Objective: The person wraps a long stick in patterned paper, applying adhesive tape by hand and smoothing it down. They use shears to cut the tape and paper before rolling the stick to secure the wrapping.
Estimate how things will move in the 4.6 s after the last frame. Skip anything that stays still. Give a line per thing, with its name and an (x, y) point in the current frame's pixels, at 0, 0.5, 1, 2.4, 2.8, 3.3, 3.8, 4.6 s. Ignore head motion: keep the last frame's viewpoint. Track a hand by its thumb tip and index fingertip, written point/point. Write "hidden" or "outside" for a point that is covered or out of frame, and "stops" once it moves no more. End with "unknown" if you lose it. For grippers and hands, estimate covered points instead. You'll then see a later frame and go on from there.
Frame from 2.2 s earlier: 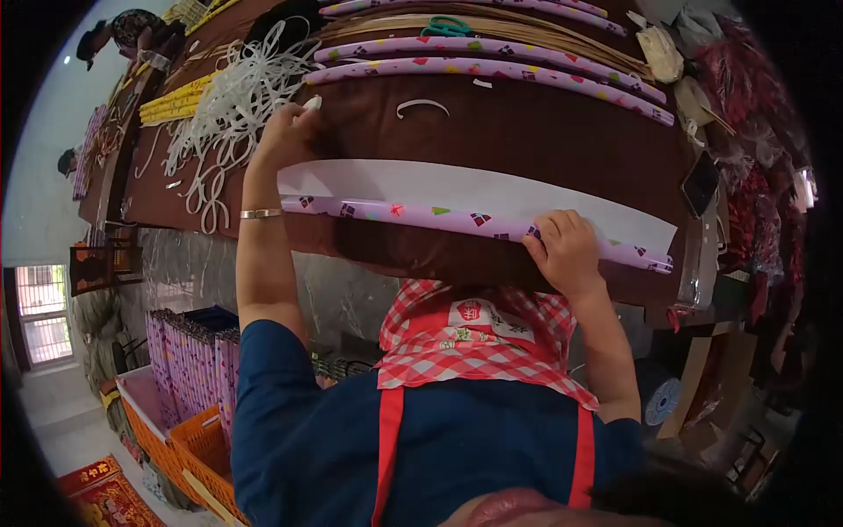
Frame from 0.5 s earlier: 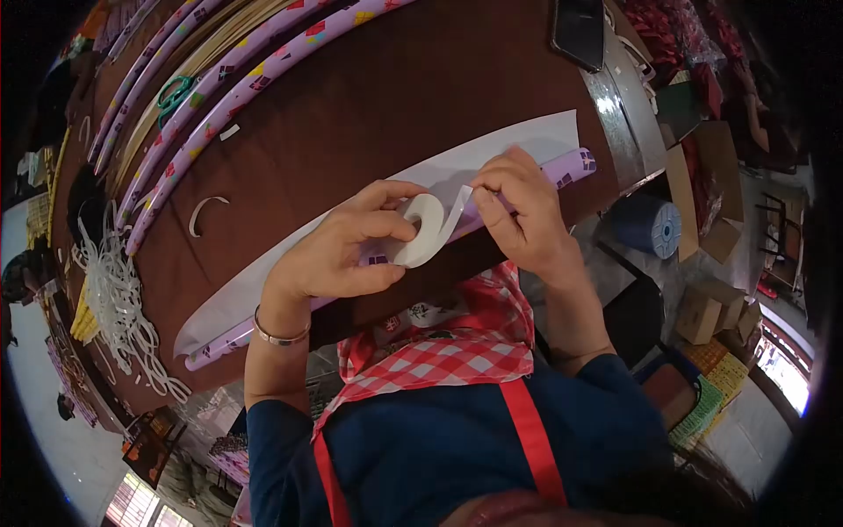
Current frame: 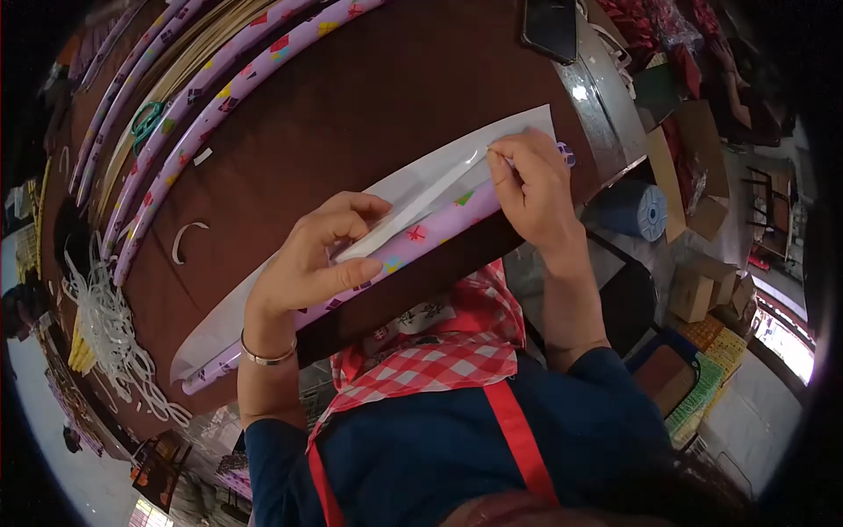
white tape roll: (365, 245) (330, 253) (268, 285) (271, 277) (271, 274) (266, 270) stops
stick partly rolled in purple patterned paper: (411, 227) (411, 227) (375, 214) (368, 218) (367, 219) (366, 219) (367, 224) (362, 239)
left hand: (379, 279)/(366, 253) (345, 283)/(338, 264) (263, 312)/(272, 297) (277, 296)/(264, 287) (281, 296)/(264, 283) (282, 287)/(259, 279) (283, 275)/(260, 279) (284, 265)/(261, 275)
right hand: (494, 157)/(496, 151) (528, 131)/(530, 128) (534, 119)/(536, 124) (542, 109)/(548, 117) (542, 110)/(551, 119) (542, 107)/(549, 118) (541, 105)/(552, 116) (543, 104)/(553, 111)

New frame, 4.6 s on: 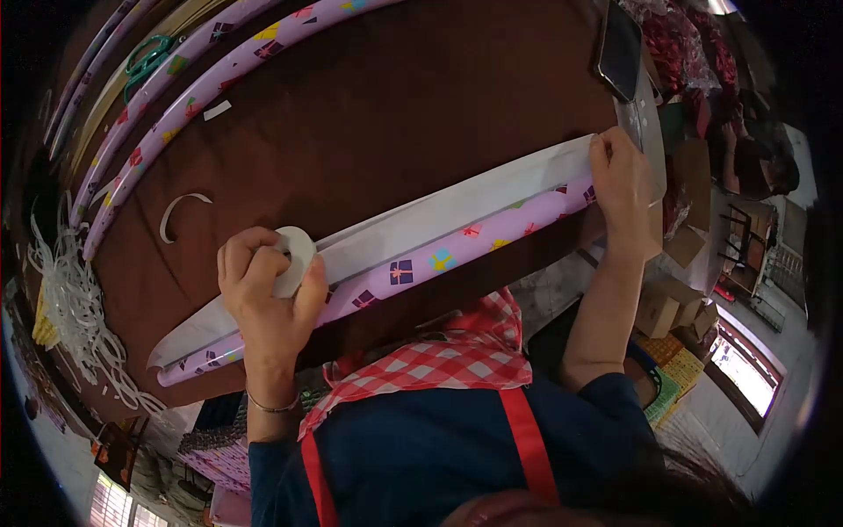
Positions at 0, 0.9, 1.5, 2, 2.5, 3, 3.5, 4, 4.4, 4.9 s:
white tape roll: (287, 260) (277, 257) (269, 255) (273, 251) (280, 250) (282, 250) (283, 248) (283, 248) (285, 247) (274, 248)
left hand: (313, 261)/(285, 271) (308, 258)/(277, 268) (299, 255)/(267, 263) (303, 249)/(274, 262) (308, 249)/(282, 263) (310, 250)/(287, 254) (312, 249)/(288, 245) (313, 249)/(289, 243) (314, 249)/(290, 245) (307, 258)/(273, 260)

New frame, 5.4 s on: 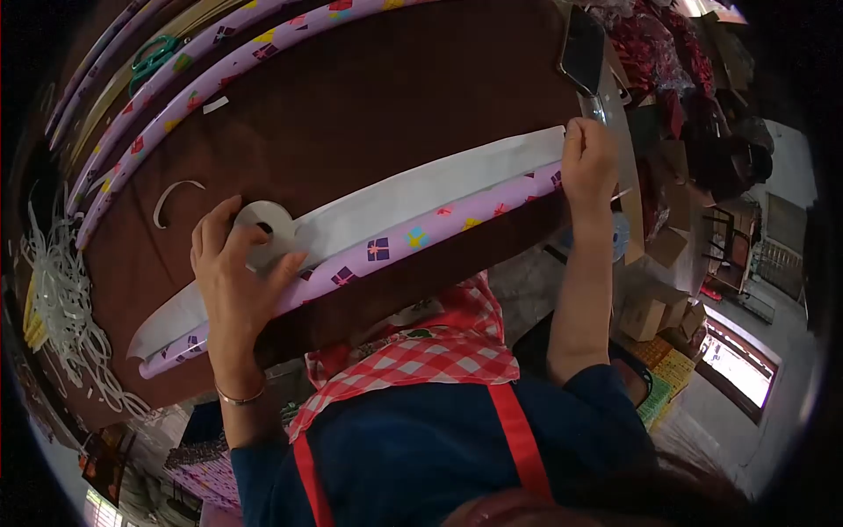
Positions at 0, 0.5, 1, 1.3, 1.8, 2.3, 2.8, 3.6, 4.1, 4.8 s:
white tape roll: (263, 232) (262, 233) (247, 238) (210, 253) (193, 287) (163, 323) (144, 336) (132, 336) (134, 328) (137, 323)
stick partly rolled in purple patterned paper: (394, 221) (389, 232) (388, 237) (388, 240) (384, 243) (346, 255) (336, 255) stops
left hand: (285, 252)/(256, 243) (254, 287)/(253, 256) (250, 268)/(240, 241) (196, 228)/(244, 233) (174, 315)/(203, 311) (155, 339)/(174, 330) (129, 345)/(145, 329) (137, 326)/(140, 328) (143, 320)/(135, 329) (146, 318)/(134, 324)

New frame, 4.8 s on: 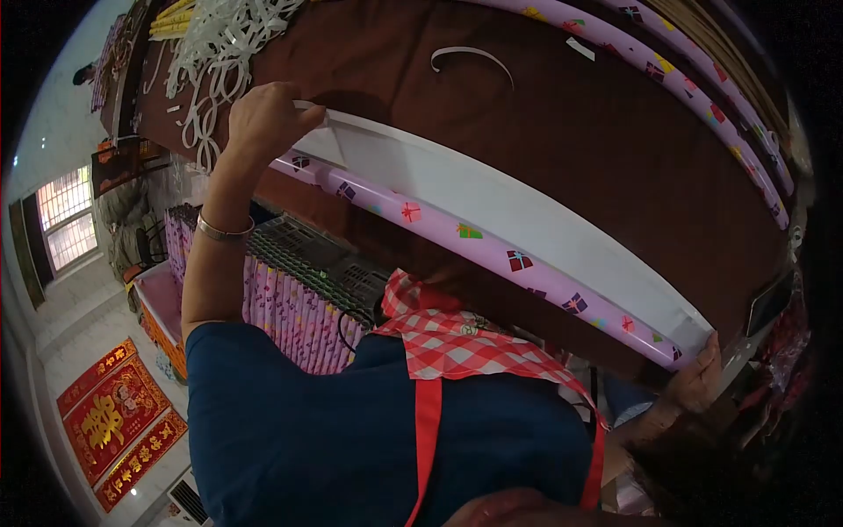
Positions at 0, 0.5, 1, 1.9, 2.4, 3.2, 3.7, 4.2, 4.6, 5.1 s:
white tape roll: (300, 105) (307, 105) (304, 108) (267, 105) (265, 101) (259, 100) (258, 97) stops
stick partly rolled in purple patterned paper: (498, 232) (499, 232) (508, 224) (518, 221) (517, 222) (493, 227) stops
left hand: (316, 111)/(295, 102) (324, 113)/(297, 108) (309, 118)/(288, 112) (285, 106)/(260, 111) (272, 106)/(257, 107) (276, 104)/(253, 104) (272, 107)/(248, 100) (274, 110)/(248, 99) (272, 104)/(244, 100) (271, 103)/(249, 98)

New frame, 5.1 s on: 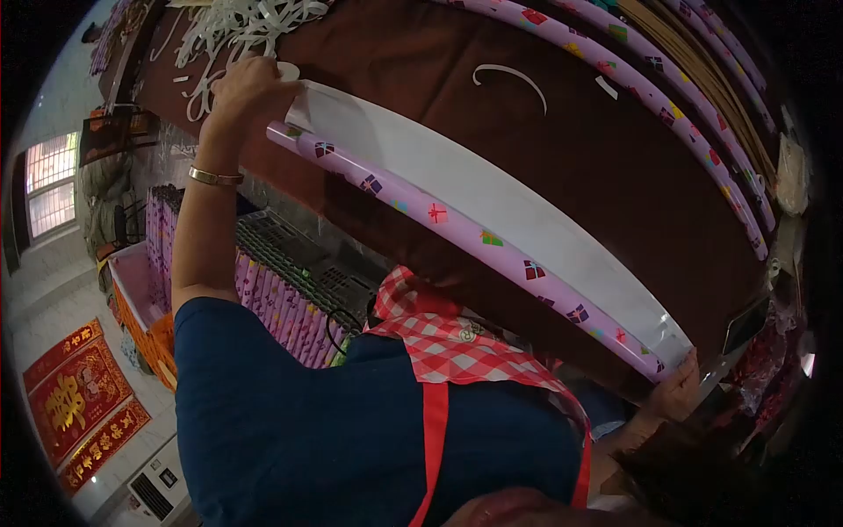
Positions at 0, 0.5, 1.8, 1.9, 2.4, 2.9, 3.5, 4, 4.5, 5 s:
white tape roll: (283, 72) (285, 74) (284, 68) (286, 69) (279, 76) (281, 106) (280, 113) (274, 106) (272, 105) (268, 112)
stick partly rolled in purple patterned paper: (508, 236) (508, 235) (509, 236) (509, 236) (510, 232) (511, 227) (429, 181) (421, 182) (389, 173) (369, 172)
green-handled shears: outside outside outside outside outside outside outside outside (368, 39) (235, 53)
left hand: (296, 85)/(271, 77) (288, 86)/(271, 75) (292, 77)/(269, 70) (294, 77)/(271, 69) (283, 88)/(268, 78) (304, 120)/(281, 113) (306, 118)/(280, 116) (295, 117)/(273, 102) (293, 116)/(248, 101) (293, 122)/(251, 106)
right hand: (692, 359)/(694, 349) (690, 360)/(693, 351) (690, 361)/(693, 349) (690, 361)/(693, 349) (689, 359)/(692, 349) (725, 308)/(730, 304) outside outside (429, 49)/(422, 23) (335, 10)/(308, 6)

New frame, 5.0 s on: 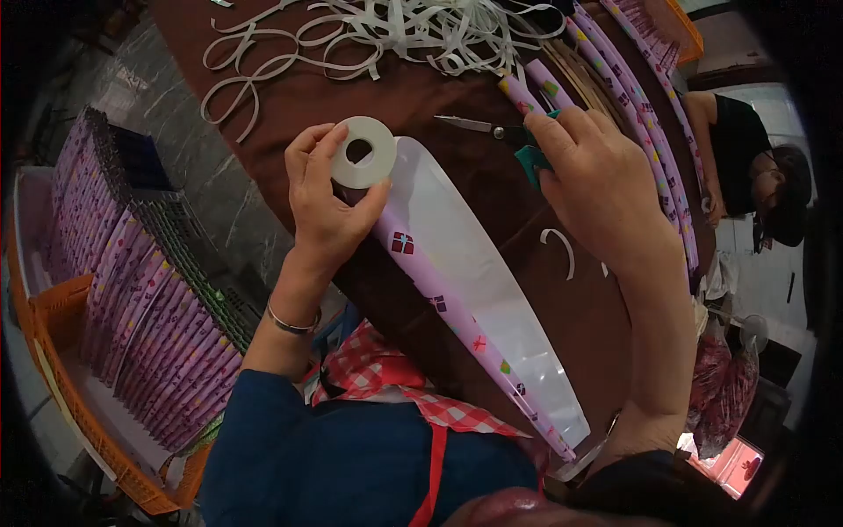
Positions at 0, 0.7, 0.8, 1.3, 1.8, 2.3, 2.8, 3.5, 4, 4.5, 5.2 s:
white tape roll: (360, 152) (359, 175) (358, 174) (358, 173) (357, 173) (358, 172) (360, 172) (362, 171) (353, 162) (352, 160) (437, 100)
stick partly rolled in purple patterned paper: (470, 300) (459, 302) (460, 302) (459, 301) (458, 301) (458, 302) (459, 303) (462, 304) (464, 302) (464, 302) (494, 345)
green-handled shears: (516, 140) (473, 172) (468, 174) (460, 171) (454, 168) (450, 166) (450, 167) (450, 167) (454, 167) (562, 226) (585, 254)
left hand: (378, 181)/(347, 128) (383, 208)/(351, 162) (383, 208)/(351, 162) (381, 207)/(350, 165) (382, 208)/(351, 166) (381, 207)/(352, 165) (381, 207)/(353, 165) (381, 208)/(350, 168) (374, 197)/(340, 160) (370, 193)/(335, 158) (429, 309)/(455, 282)
right hand: (554, 154)/(544, 127) (496, 194)/(492, 166) (491, 194)/(486, 166) (484, 192)/(479, 166) (476, 186)/(476, 172) (473, 188)/(476, 174) (472, 196)/(480, 181) (482, 202)/(470, 171) (489, 194)/(481, 160) (570, 244)/(585, 201) (526, 419)/(547, 406)

